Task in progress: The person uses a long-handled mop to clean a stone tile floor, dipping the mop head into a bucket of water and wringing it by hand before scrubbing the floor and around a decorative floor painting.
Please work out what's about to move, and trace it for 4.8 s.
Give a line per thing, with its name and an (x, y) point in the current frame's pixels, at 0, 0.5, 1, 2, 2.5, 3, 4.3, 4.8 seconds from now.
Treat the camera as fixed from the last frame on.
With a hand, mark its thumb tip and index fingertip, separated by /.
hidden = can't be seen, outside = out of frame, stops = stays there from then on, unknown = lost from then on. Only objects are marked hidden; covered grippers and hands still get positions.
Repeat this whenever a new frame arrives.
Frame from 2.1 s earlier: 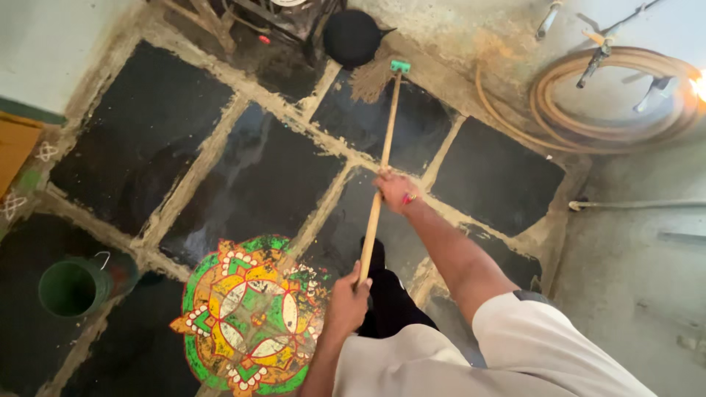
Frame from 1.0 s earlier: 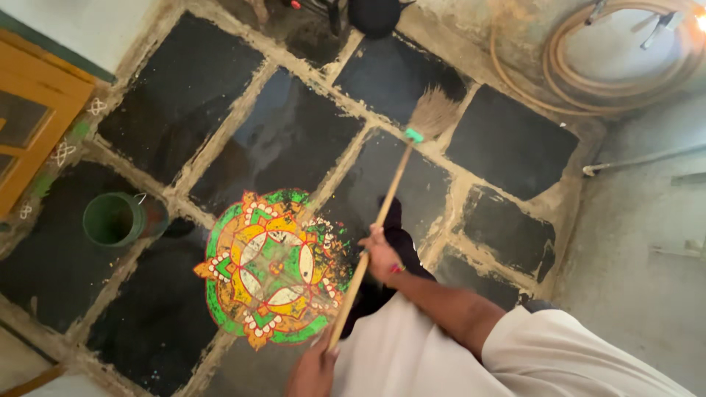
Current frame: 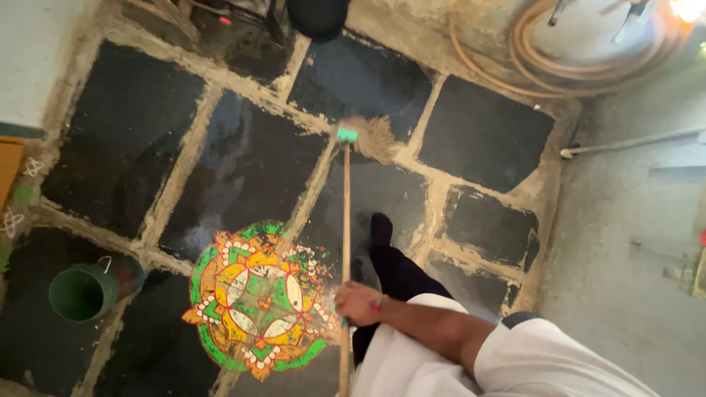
long wooden-handled mop: (346, 237) (400, 148) (399, 217) (383, 194) (402, 223) (434, 219) (301, 364) (424, 247)
left hand: (330, 360)/(319, 337) (399, 274)/(386, 243) (346, 373)/(342, 342) (374, 331)/(367, 311) (365, 352)/(362, 326) (376, 319)/(370, 294) outside (407, 386)/(398, 363)
right hand: (352, 316)/(344, 314) (395, 193)/(389, 182) (380, 277)/(374, 265) (376, 233)/(365, 227) (383, 255)/(377, 253) (401, 238)/(399, 228) outside/(313, 392) (395, 266)/(408, 264)

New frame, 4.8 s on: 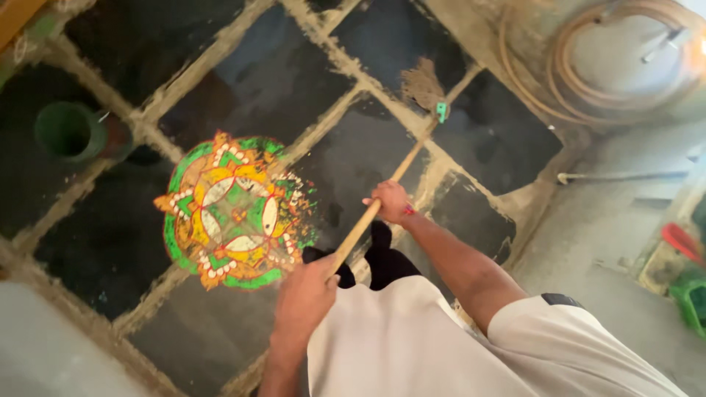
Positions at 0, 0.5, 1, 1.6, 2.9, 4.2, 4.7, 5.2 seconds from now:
long wooden-handled mop: (395, 179) (397, 165) (287, 300) (308, 282) outside (378, 286) outside outside
left hand: (339, 278)/(337, 259) (370, 259)/(347, 278) outside outside outside outside outside outside
right hand: (364, 203)/(378, 205) (368, 179)/(375, 177) (279, 295)/(280, 289) (305, 302)/(308, 295) outside (373, 295)/(374, 293) outside outside

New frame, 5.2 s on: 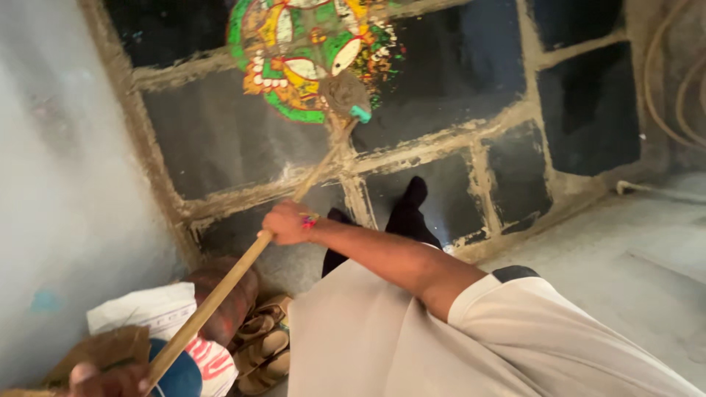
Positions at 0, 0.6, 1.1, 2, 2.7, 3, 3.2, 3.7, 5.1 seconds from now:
long wooden-handled mop: (301, 192) (478, 128) (464, 133) (132, 345) (305, 184) (425, 121) (484, 108) (453, 75) (89, 195)
left hand: (82, 350)/(119, 367) (398, 175)/(394, 197) (365, 194)/(365, 223) outside (231, 364)/(251, 383) (345, 235)/(346, 265) (414, 189)/(396, 217) (397, 156)/(375, 190) (149, 330)/(163, 350)
right hand: (263, 238)/(278, 235) (431, 150)/(440, 149) (414, 157)/(413, 152) (171, 359)/(180, 345) (291, 203)/(291, 198) (383, 144)/(392, 143) (431, 125)/(434, 125) (404, 88)/(415, 96) (158, 209)/(154, 200)

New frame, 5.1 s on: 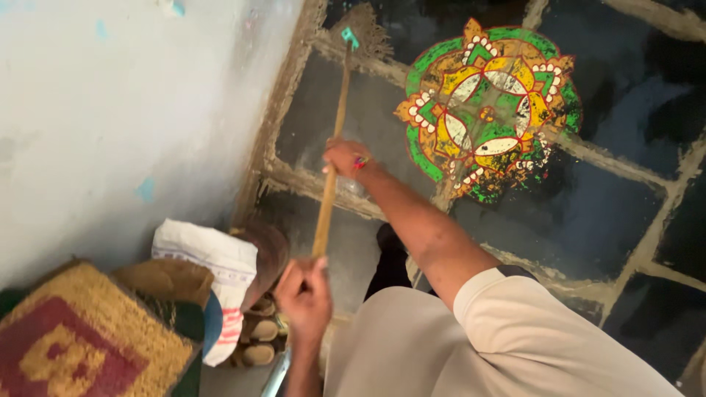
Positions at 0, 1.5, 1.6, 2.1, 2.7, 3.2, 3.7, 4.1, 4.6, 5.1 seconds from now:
long wooden-handled mop: (338, 132) (392, 78) (392, 75) (371, 115) outside (325, 57) (334, 132) (378, 11) outside (390, 129)
left hand: (322, 260)/(314, 283) (390, 188)/(388, 157) (390, 172)/(387, 141) (392, 260)/(383, 197) (370, 52)/(369, 41) (316, 178)/(319, 177) (300, 273)/(309, 248) (361, 133)/(362, 131) (390, 115)/(388, 115) (381, 274)/(385, 260)
right hand: (328, 169)/(332, 161) (383, 129)/(384, 134) (387, 111)/(385, 119) (377, 172)/(378, 172) (364, 30)/(362, 38) (316, 125)/(320, 126) (315, 197)/(314, 194) (362, 82)/(360, 89) (389, 69)/(389, 73) (385, 188)/(384, 182)

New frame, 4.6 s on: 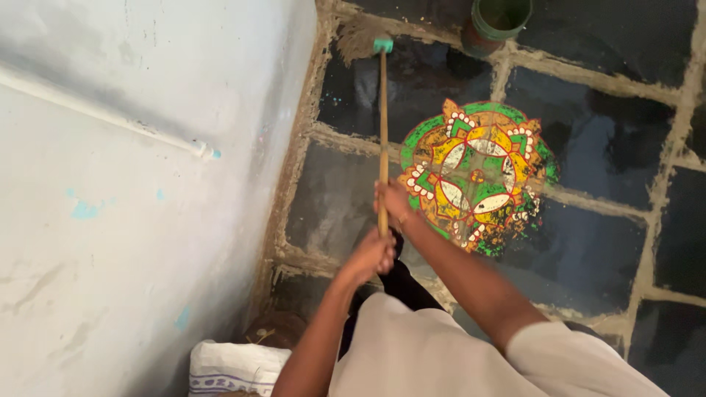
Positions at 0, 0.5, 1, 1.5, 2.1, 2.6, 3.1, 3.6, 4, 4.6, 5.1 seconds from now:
long wooden-handled mop: (384, 130) (401, 269) (394, 203) (408, 110) (436, 242) (440, 248) (445, 122) (444, 171) (441, 286) (449, 209) (464, 162)
left hand: (392, 238)/(390, 237) outside (408, 330)/(410, 319) (395, 194)/(397, 202) (455, 384)/(440, 396) (460, 391)/(447, 391) (416, 207)/(420, 214) (430, 263)/(431, 269) outside (442, 310)/(440, 315) (439, 241)/(438, 251)
right hand: (377, 184)/(378, 186) (404, 314)/(400, 306) (394, 248)/(392, 252) (396, 150)/(394, 158) (438, 289)/(438, 301) (444, 298)/(440, 311) (425, 164)/(421, 171) (430, 214)/(430, 217) (444, 321)/(439, 328) (436, 241)/(433, 252) (446, 199)/(438, 205)

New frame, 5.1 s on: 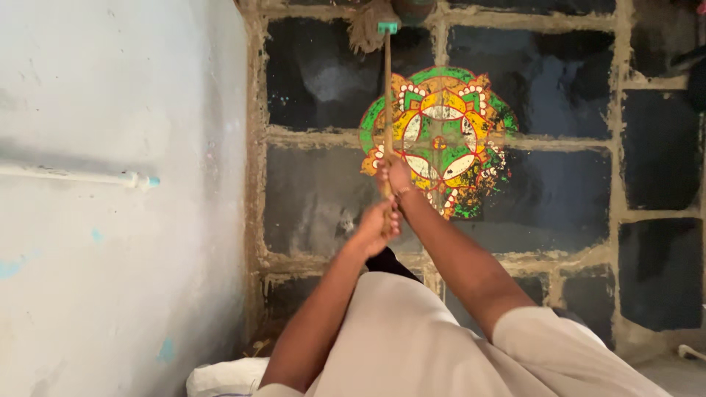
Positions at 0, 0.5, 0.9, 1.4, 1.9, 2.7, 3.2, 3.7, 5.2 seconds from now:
long wooden-handled mop: (388, 112) (399, 203) (409, 204) (404, 128) (408, 187) (437, 246) (447, 130) (452, 188) (478, 124)
left hand: (390, 197)/(393, 207) (412, 293)/(413, 307) (421, 295)/(424, 313) (393, 198)/(399, 213) (413, 267)/(415, 280) (442, 340)/(449, 358) (438, 208)/(443, 222) (457, 281)/(463, 295) (479, 205)/(479, 218)
right hand: (389, 154)/(383, 163) (402, 236)/(396, 247) (413, 239)/(411, 245) (393, 158)/(392, 162) (403, 219)/(404, 220) (431, 276)/(427, 287) (431, 163)/(428, 170) (444, 225)/(440, 232) (464, 156)/(456, 165)

